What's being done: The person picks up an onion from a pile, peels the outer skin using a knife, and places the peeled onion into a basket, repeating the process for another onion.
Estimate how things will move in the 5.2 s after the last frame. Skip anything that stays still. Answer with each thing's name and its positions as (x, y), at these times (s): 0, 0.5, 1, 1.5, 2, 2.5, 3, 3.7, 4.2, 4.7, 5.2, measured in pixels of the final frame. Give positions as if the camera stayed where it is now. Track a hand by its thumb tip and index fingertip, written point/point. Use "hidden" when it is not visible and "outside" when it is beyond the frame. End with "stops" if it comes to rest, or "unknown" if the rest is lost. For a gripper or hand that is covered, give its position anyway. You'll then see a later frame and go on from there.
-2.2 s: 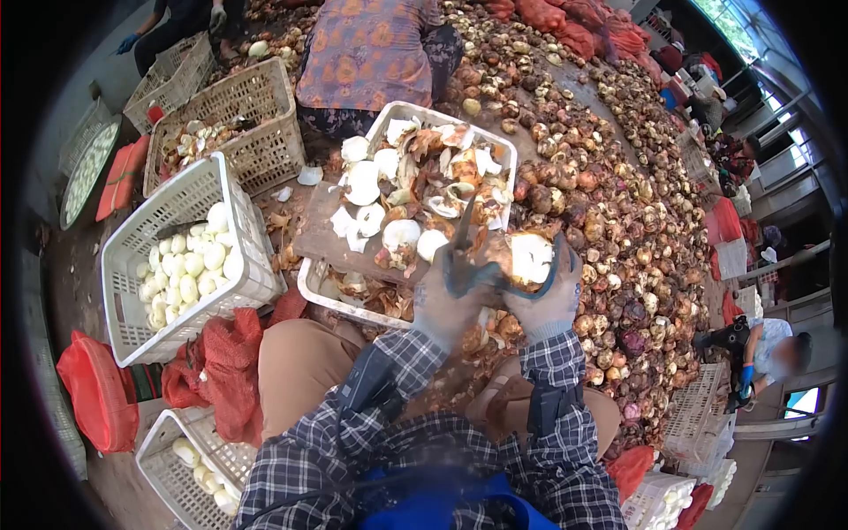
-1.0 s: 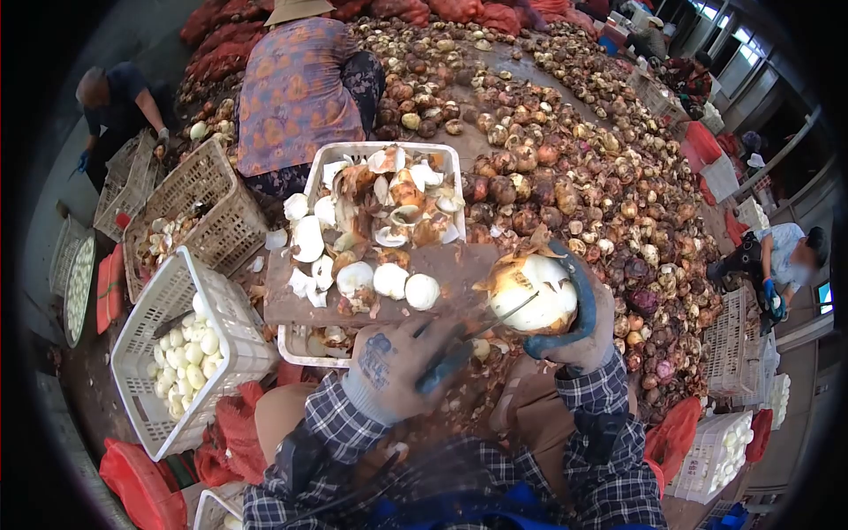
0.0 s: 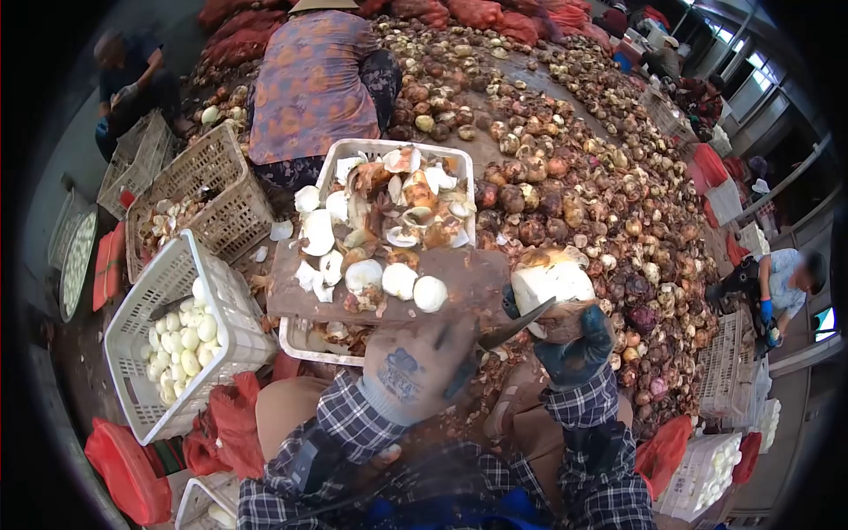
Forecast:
knife with wooden handle: (504, 331) (483, 308) (490, 314) (478, 312) (458, 305) (462, 301) (471, 291) (442, 279) (485, 305) (448, 256) (430, 250)
large white onion: (553, 294) (536, 300) (531, 302) (532, 305) (529, 305) (522, 312) (500, 349) (513, 313) (532, 315) (551, 326) (510, 313)
left hand: (464, 367)/(468, 315) (440, 342)/(450, 289) (443, 346)/(454, 290) (438, 346)/(451, 289) (431, 339)/(442, 290) (435, 345)/(439, 285) (443, 315)/(438, 287) (457, 329)/(453, 312) (491, 342)/(477, 306) (458, 295)/(467, 282) (458, 312)/(451, 286)
right hand: (590, 312)/(558, 275) (584, 298)/(541, 271) (577, 293)/(537, 273) (563, 320)/(538, 282) (538, 339)/(548, 277) (529, 356)/(537, 280) (502, 389)/(507, 301) (550, 352)/(525, 275) (527, 347)/(542, 273) (600, 344)/(545, 271) (494, 358)/(539, 262)

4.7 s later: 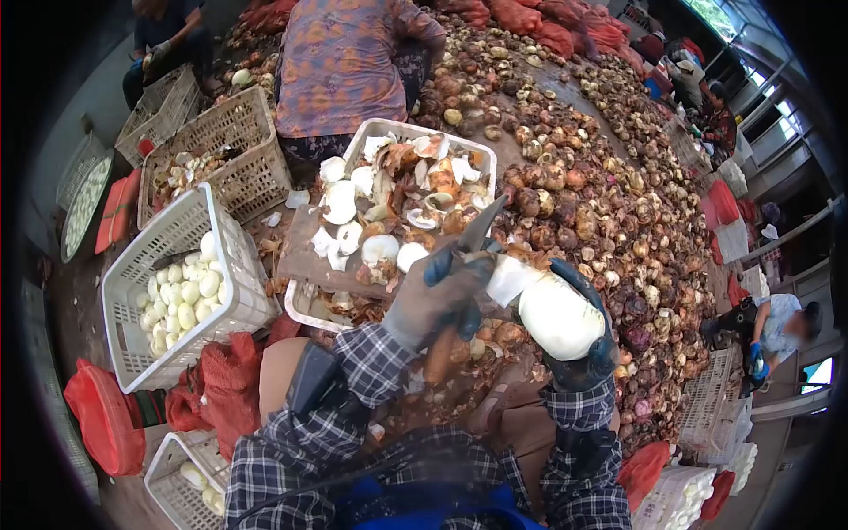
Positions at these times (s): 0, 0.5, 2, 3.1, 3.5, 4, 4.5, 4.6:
knife with wooden handle: (474, 236) (458, 228) (513, 317) (467, 295) (448, 268) (476, 272) (484, 296) (492, 315)
large white onion: (560, 315) (527, 295) (554, 291) (555, 310) (512, 299) (540, 304) stops
left hand: (479, 274)/(487, 264) (477, 290)/(472, 266) (474, 339)/(494, 289) (470, 281)/(487, 283) (462, 275)/(482, 263) (448, 305)/(465, 251) (443, 330)/(463, 269) (449, 335)/(474, 280)
right hand: (607, 336)/(560, 266) (508, 334)/(558, 253) (578, 316)/(569, 266) (595, 341)/(561, 262) (506, 348)/(549, 260) (538, 335)/(563, 260) (520, 328)/(560, 261) (528, 325)/(565, 264)

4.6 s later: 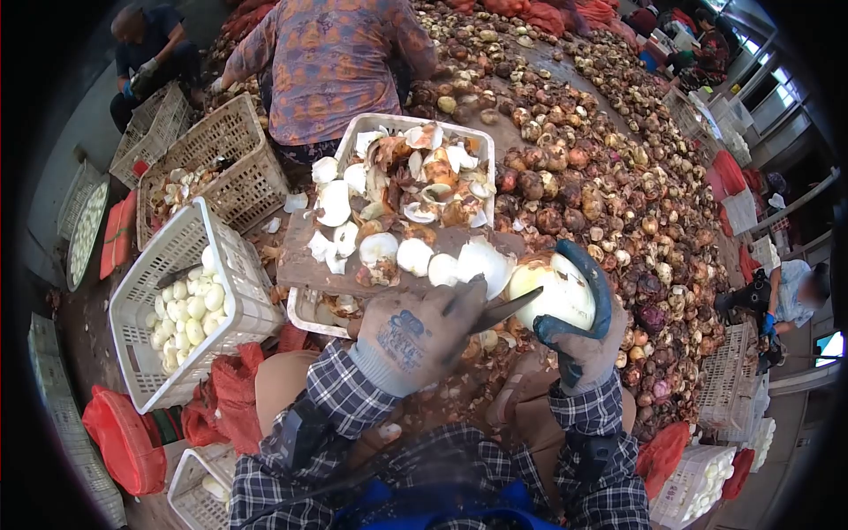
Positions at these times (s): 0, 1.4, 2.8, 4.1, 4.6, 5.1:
knife with wooden handle: (497, 313) (466, 265) (464, 249) (515, 304) (489, 270) (445, 251)
large white onion: (551, 294) (561, 290) (539, 288) (544, 288) (544, 284) (529, 304)
left hand: (453, 336)/(475, 277) (463, 309)/(463, 274) (490, 297)/(480, 263) (477, 344)/(481, 279) (487, 327)/(484, 267) (463, 286)/(460, 263)
right hand: (535, 323)/(572, 252) (583, 308)/(562, 257) (577, 292)/(538, 264) (585, 280)/(552, 258) (559, 301)/(555, 267) (527, 353)/(540, 247)

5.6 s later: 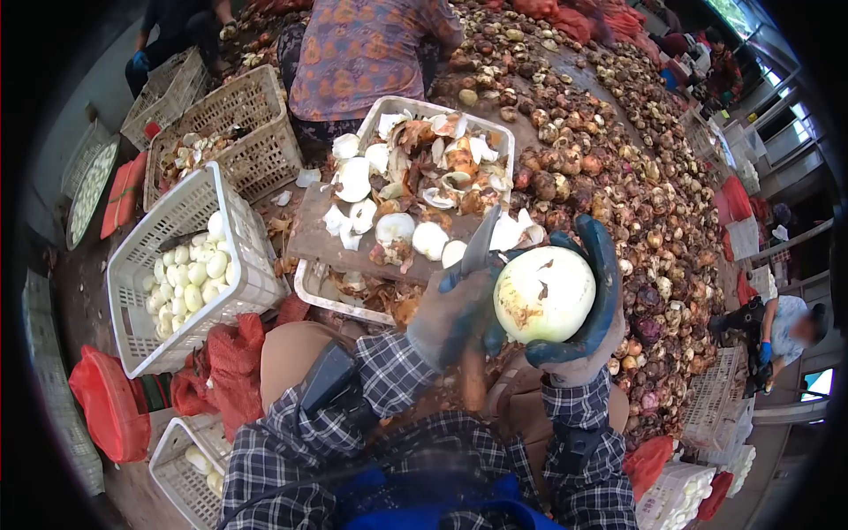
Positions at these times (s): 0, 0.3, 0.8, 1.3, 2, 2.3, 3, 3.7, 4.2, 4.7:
knife with wooden handle: (478, 248) (487, 246) (518, 301) (484, 261) (428, 350) (432, 391) (465, 305) (455, 296) stops
large white onion: (545, 294) (545, 291) (549, 282) (557, 292) (199, 461) stops
left hand: (481, 279)/(492, 270) (501, 281)/(498, 269) (479, 316)/(493, 269) (495, 279)/(481, 285) (446, 362)/(447, 363) (453, 404)/(459, 396) (467, 332)/(472, 332) (466, 321)/(463, 324) stops
right hand: (529, 359)/(590, 233) (527, 335)/(575, 242) (538, 311)/(572, 250) (599, 334)/(556, 246) (181, 514)/(167, 455) (397, 388)/(382, 334) (597, 349)/(591, 352) (482, 278)/(495, 258) (518, 293)/(513, 293) (505, 265)/(514, 262)

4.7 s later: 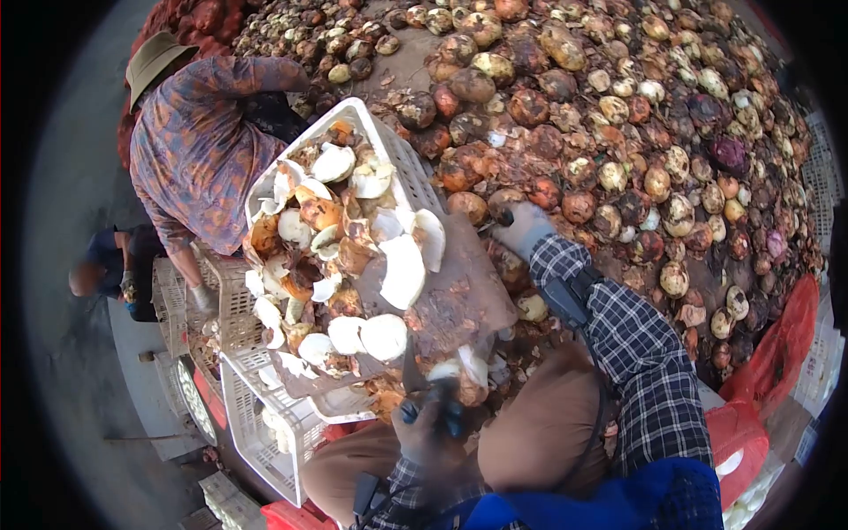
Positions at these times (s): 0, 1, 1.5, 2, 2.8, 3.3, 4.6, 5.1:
knife with wooden handle: (412, 371) (432, 377) (429, 383) (421, 375) (432, 379) (331, 320) (380, 376) (373, 370)
large reddish-brown onion: (464, 170) (464, 170) (449, 178) (451, 177) (455, 165) (397, 339) (380, 365) (370, 365)
left hand: (438, 399)/(447, 386) (420, 409)/(446, 409) (428, 407)/(453, 410) (443, 399)/(451, 399) (441, 409)/(434, 390) (356, 346)/(351, 319) (415, 410)/(393, 387) (405, 410)/(390, 388)
right hand: (491, 231)/(506, 211) (443, 174)/(472, 146) (450, 168)/(469, 160) (460, 161)/(465, 155) (504, 90)/(478, 96) (408, 272)/(427, 233) (405, 287)/(403, 268) (396, 297)/(393, 273)

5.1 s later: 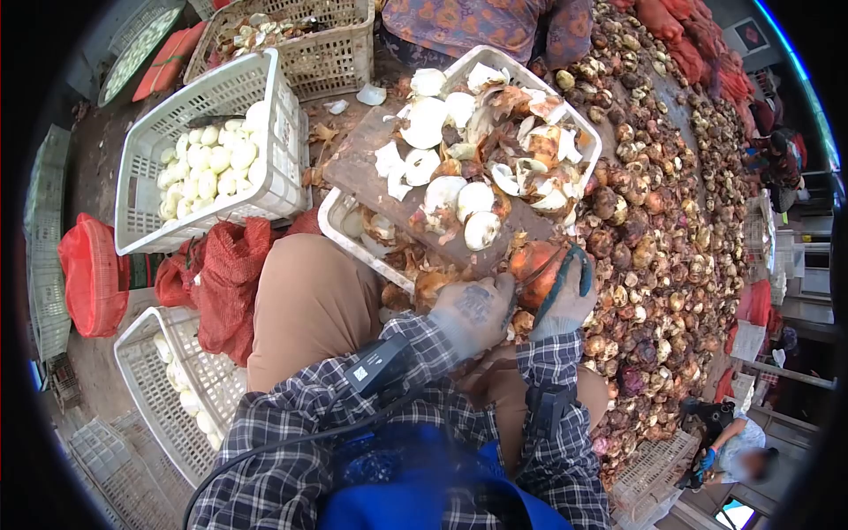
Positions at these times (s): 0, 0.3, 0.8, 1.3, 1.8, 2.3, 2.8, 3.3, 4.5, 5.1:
knife with wooden handle: (509, 269) (505, 265) (496, 252) (498, 273) (497, 227) (504, 242) (504, 283) (503, 282) (507, 261) (503, 248)
large reddish-brown onion: (538, 273) (536, 273) (535, 272) (547, 272) (528, 265) (537, 279) (532, 275) (524, 270) (531, 259) (534, 248)
left hand: (498, 312)/(495, 287) (498, 315)/(490, 285) (496, 299)/(487, 274) (492, 304)/(482, 281) (492, 251)/(481, 240) (503, 262)/(496, 266) (498, 328)/(486, 294) (496, 331)/(480, 304) (498, 311)/(483, 286) (499, 300)/(484, 269)
right hand: (568, 261)/(569, 248) (563, 259)/(568, 246) (566, 249)/(566, 241) (586, 265)/(568, 254) (561, 268)/(567, 250) (578, 266)/(584, 258) (572, 256)/(558, 242) (564, 254)/(554, 238) (562, 231)/(552, 224) (566, 213)/(553, 216)

